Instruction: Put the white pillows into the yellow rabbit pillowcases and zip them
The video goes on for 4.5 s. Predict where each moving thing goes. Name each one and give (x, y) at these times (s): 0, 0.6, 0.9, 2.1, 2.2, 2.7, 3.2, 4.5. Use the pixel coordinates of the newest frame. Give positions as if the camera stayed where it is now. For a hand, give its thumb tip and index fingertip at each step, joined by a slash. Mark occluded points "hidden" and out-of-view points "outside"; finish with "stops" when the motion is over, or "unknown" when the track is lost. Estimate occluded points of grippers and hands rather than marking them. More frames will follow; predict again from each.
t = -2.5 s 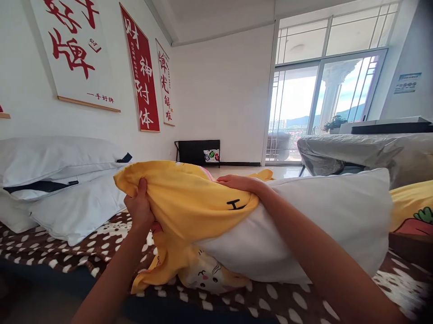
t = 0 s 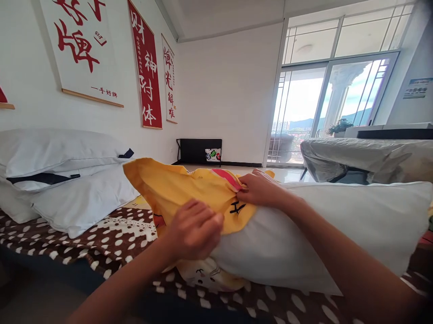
white pillow: (284, 238) (278, 232) (272, 229) (266, 163) (263, 143) (277, 149) (262, 182) (261, 214)
yellow rabbit pillowcase: (186, 191) (188, 206) (187, 203) (222, 72) (229, 41) outside (258, 68) (249, 128)
left hand: (217, 221)/(224, 214) (178, 179)/(167, 187) (174, 175)/(162, 180) (204, 211)/(200, 207) (212, 201)/(207, 190) (199, 183)/(197, 196) (195, 171)/(193, 178) (209, 212)/(209, 215)
right hand: (239, 193)/(248, 195) (238, 177)/(243, 183) (233, 183)/(237, 184) (301, 84)/(311, 95) (336, 51)/(357, 67) (358, 41)/(386, 54) (311, 118)/(308, 125) (290, 163)/(290, 171)

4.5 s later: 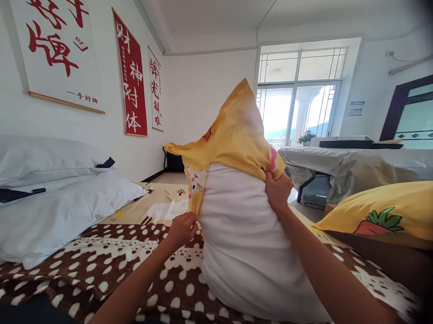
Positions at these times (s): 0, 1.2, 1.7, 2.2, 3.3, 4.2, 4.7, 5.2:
white pillow: (244, 221) (237, 234) (229, 239) (223, 236) (214, 235) (205, 242) (209, 224) (230, 204)
yellow rabbit pillowcase: (230, 140) (177, 147) (164, 152) (159, 160) (157, 170) (95, 230) (94, 204) (184, 196)
left hand: (194, 222)/(195, 226) (228, 206)/(234, 197) (221, 212)/(234, 196) (216, 211)/(220, 211) (188, 198)/(198, 189) (186, 251)/(186, 217) (163, 190)/(164, 188) unknown
right hand: (266, 171)/(267, 178) (240, 186)/(227, 176) (225, 186)/(224, 165) (226, 184)/(232, 171) (235, 200)/(229, 188) (255, 249)/(234, 209) (247, 234)/(241, 215) (193, 235)/(186, 232)

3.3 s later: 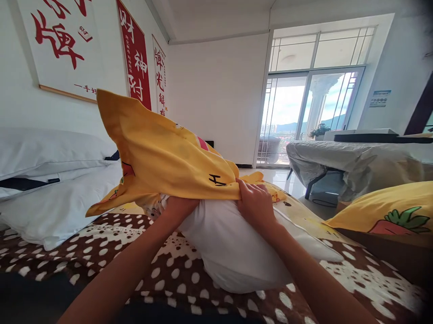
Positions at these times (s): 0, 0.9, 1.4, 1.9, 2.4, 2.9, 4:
white pillow: (220, 227) (211, 234) (217, 217) (237, 197) (231, 223) (228, 226) (236, 234)
yellow rabbit pillowcase: (162, 162) (104, 218) (101, 193) (189, 188) (228, 186) (236, 186) (233, 192)
left hand: (194, 190)/(204, 182) (191, 241)/(191, 209) (169, 181)/(170, 179) unknown
right hand: (242, 193)/(235, 181) (262, 243)/(241, 202) (256, 228)/(250, 208) (198, 226)/(191, 224) (240, 200)/(241, 197) (232, 199)/(230, 201) (284, 206)/(278, 209)

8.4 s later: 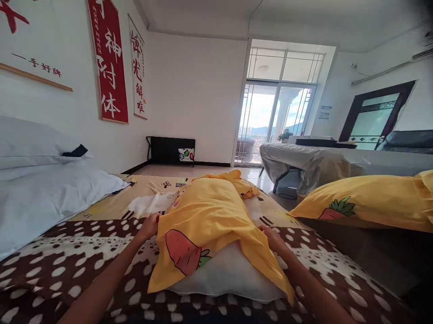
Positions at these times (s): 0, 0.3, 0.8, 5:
white pillow: (227, 273) (227, 273) (227, 273) (213, 269)
yellow rabbit pillowcase: (210, 221) (212, 220) (215, 202) (209, 210)
left hand: (165, 217)/(162, 220) (162, 259)/(167, 244) (165, 202)/(163, 205) (205, 215)/(200, 234)
right hand: (257, 232)/(258, 235) (279, 263)/(271, 253) (279, 211)/(274, 212) (219, 232)/(215, 237)

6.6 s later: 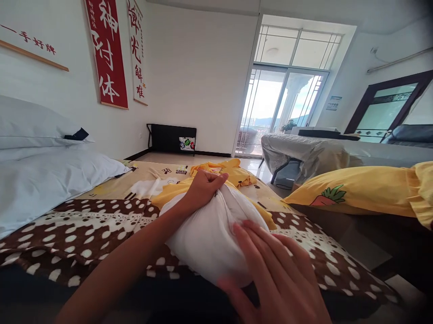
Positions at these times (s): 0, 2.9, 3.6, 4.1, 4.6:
white pillow: (213, 229) (224, 255) (222, 240) stops
yellow rabbit pillowcase: (183, 191) (183, 191) (215, 188) (215, 187) (215, 190)
left hand: (233, 175)/(208, 187) (216, 213)/(216, 219) (206, 196)/(208, 200) unknown
right hand: (222, 282)/(225, 238) (230, 220)/(233, 229) (224, 202)/(224, 209) (225, 203)/(213, 191) (221, 208)/(207, 207)

